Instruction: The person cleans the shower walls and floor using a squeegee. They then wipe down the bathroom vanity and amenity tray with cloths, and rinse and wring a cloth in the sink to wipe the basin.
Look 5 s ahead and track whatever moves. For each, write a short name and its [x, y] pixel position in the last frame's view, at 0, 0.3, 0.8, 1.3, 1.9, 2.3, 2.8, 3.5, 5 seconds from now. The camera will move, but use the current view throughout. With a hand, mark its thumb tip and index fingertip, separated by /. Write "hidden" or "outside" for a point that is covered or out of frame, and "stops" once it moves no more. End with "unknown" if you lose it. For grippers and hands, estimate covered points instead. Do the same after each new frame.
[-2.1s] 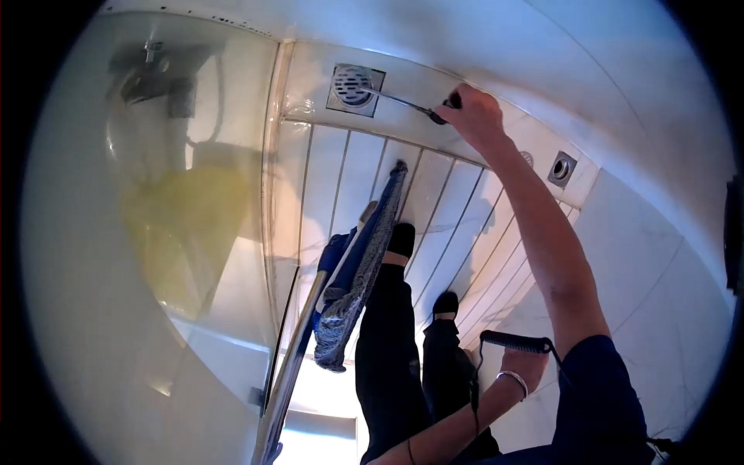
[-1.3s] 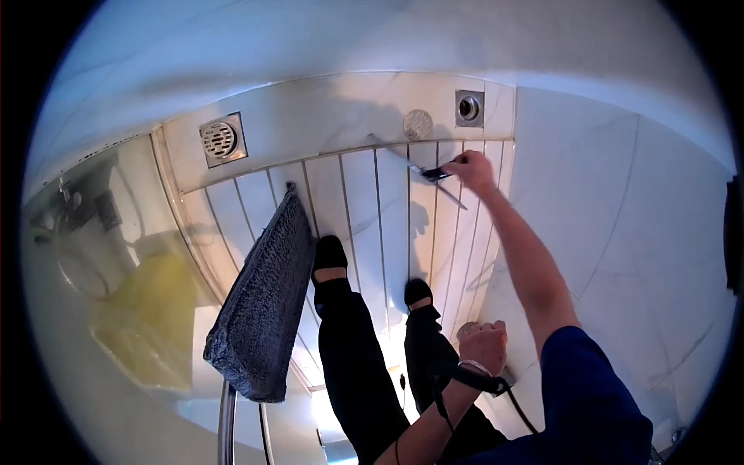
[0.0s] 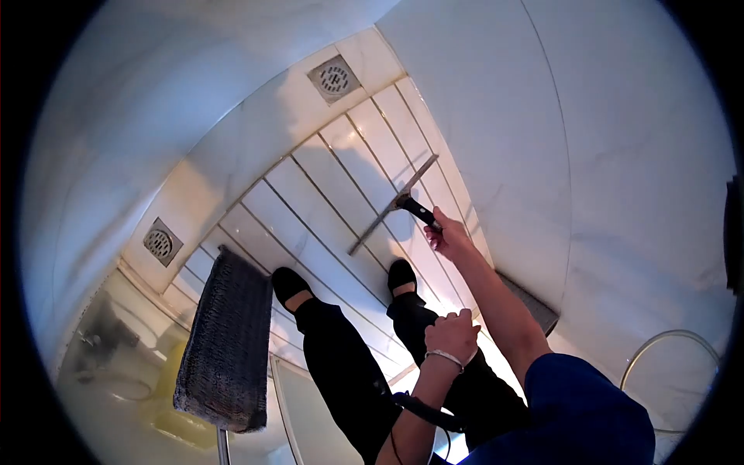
black-handled squeegee: [403, 201] [411, 234] [474, 288] [411, 150] [355, 145] [355, 128] [408, 118] [276, 132] [354, 123]
left hand: [477, 329]/[464, 321] [487, 340]/[478, 331] [483, 351]/[475, 343] [477, 347]/[472, 340] [470, 337]/[465, 334] [478, 335]/[472, 330] [478, 327]/[471, 324] [478, 325]/[473, 311] [468, 321]/[461, 317]
right hand: [435, 207]/[428, 221] [428, 246]/[421, 257] [470, 284]/[467, 283] [391, 137]/[381, 140] [342, 167]/[341, 189] [345, 156]/[347, 171] [391, 123]/[382, 135] [299, 148]/[308, 146] [370, 145]/[367, 158]

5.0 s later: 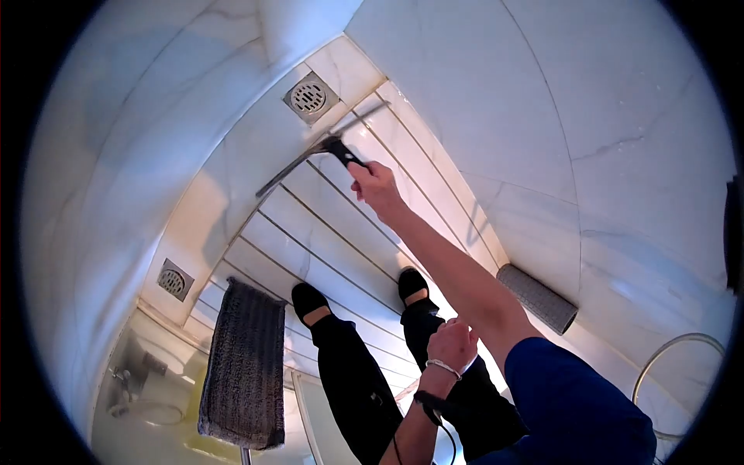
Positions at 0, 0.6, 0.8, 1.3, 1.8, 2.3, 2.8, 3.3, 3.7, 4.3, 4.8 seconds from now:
black-handled squeegee: [331, 145] [641, 52] [583, 141] [509, 223] [696, 307] [523, 229] [575, 300] [544, 272] [443, 87] [458, 246] [323, 152]
left hand: [471, 334]/[465, 329] [473, 330]/[463, 323] [479, 330]/[470, 321] [479, 343]/[472, 334] [479, 348]/[471, 339] [476, 357]/[467, 348] [478, 356]/[470, 346] [483, 355]/[475, 345] [477, 360]/[474, 345] [480, 354]/[473, 348] [474, 336]/[467, 334]
right hand: [350, 166]/[351, 178] [631, 59]/[632, 58] unknown

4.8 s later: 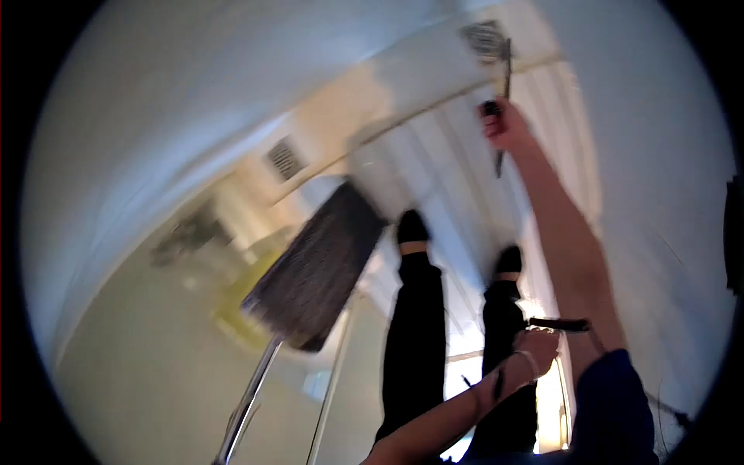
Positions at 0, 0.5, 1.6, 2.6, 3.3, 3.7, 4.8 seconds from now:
black-handled squeegee: [500, 107] hidden hidden hidden hidden hidden outside
left hand: [551, 357]/[546, 351] [500, 374]/[496, 364] [321, 464]/[310, 439] outside unknown

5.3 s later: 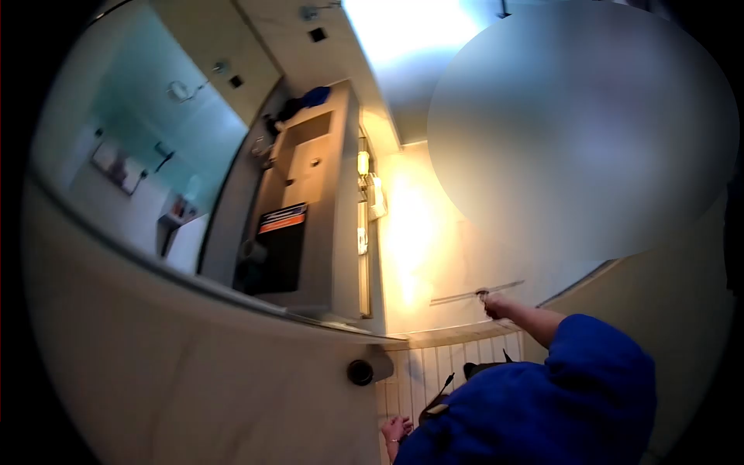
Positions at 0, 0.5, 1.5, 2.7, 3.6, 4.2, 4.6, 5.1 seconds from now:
black-handled squeegee: [481, 293] [530, 247] [548, 170] [615, 115] [670, 188] [671, 173] hidden hidden
left hand: [402, 416]/[404, 416] [387, 332]/[384, 336] [416, 209]/[416, 213] [527, 114]/[525, 118] [584, 109]/[582, 111] [574, 101]/[573, 103] [524, 116]/[526, 120] [538, 192]/[541, 192]
right hand: [478, 296]/[483, 304] [537, 252]/[533, 259] [559, 191]/[556, 194] [614, 130]/[613, 131] [671, 205]/[671, 209] [638, 153]/[636, 153] [574, 105]/[573, 108] [513, 102]/[513, 105]

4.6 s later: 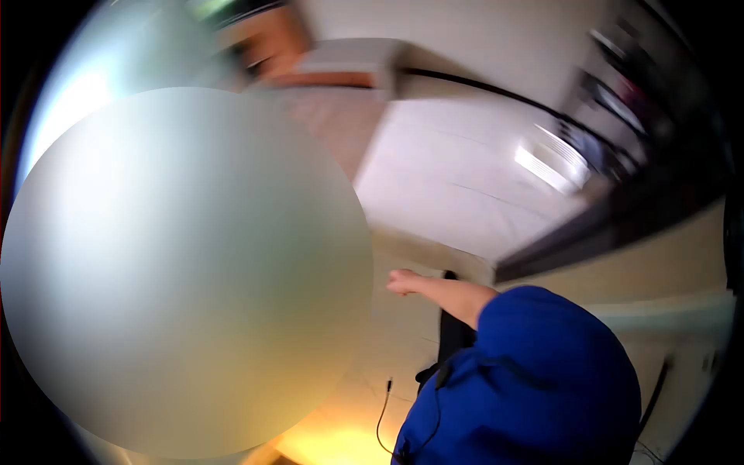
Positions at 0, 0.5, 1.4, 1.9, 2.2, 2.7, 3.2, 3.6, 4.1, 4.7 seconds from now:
left hand: [375, 436]/[382, 434] [472, 464]/[472, 458] outside outside outside outside outside outside outside outside
right hand: [393, 289]/[395, 290] [332, 411]/[334, 404] outside outside outside outside unknown

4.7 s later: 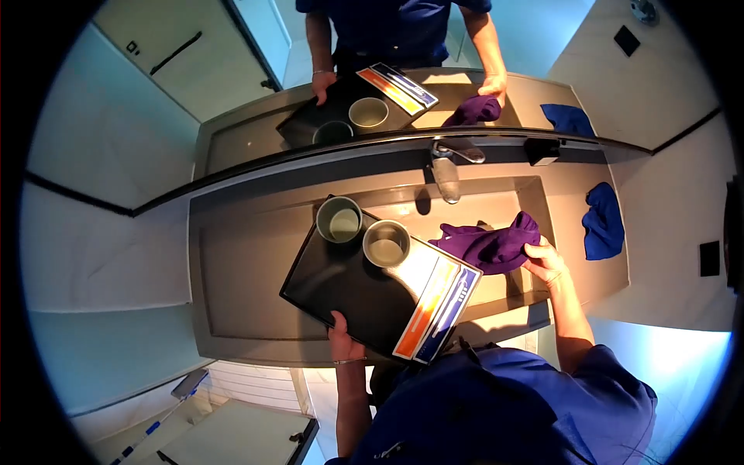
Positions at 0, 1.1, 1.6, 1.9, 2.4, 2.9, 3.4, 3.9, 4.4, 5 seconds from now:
purple cloth: [493, 245] [509, 234] [426, 209] [365, 256] [359, 230] [375, 226] [456, 195] [406, 212] [417, 264] [443, 269]
black amenity tray with cups and packets: [379, 286] [401, 335] [400, 393] [393, 393] [384, 386] [379, 378] [382, 382] stops
left hand: [335, 310]/[344, 298] [372, 378]/[375, 357] [405, 437]/[396, 422] [406, 432]/[398, 418] [398, 429]/[393, 412] [383, 419]/[385, 399] [387, 425]/[387, 407] [395, 429]/[389, 417] stops
right hand: [526, 246]/[515, 233] [528, 217]/[502, 214] [416, 198]/[418, 194] [326, 291]/[297, 269] [311, 208]/[296, 209] [353, 180]/[342, 168] [442, 170]/[437, 160] [365, 236]/[359, 228] [404, 274]/[398, 274] [431, 309]/[422, 308]

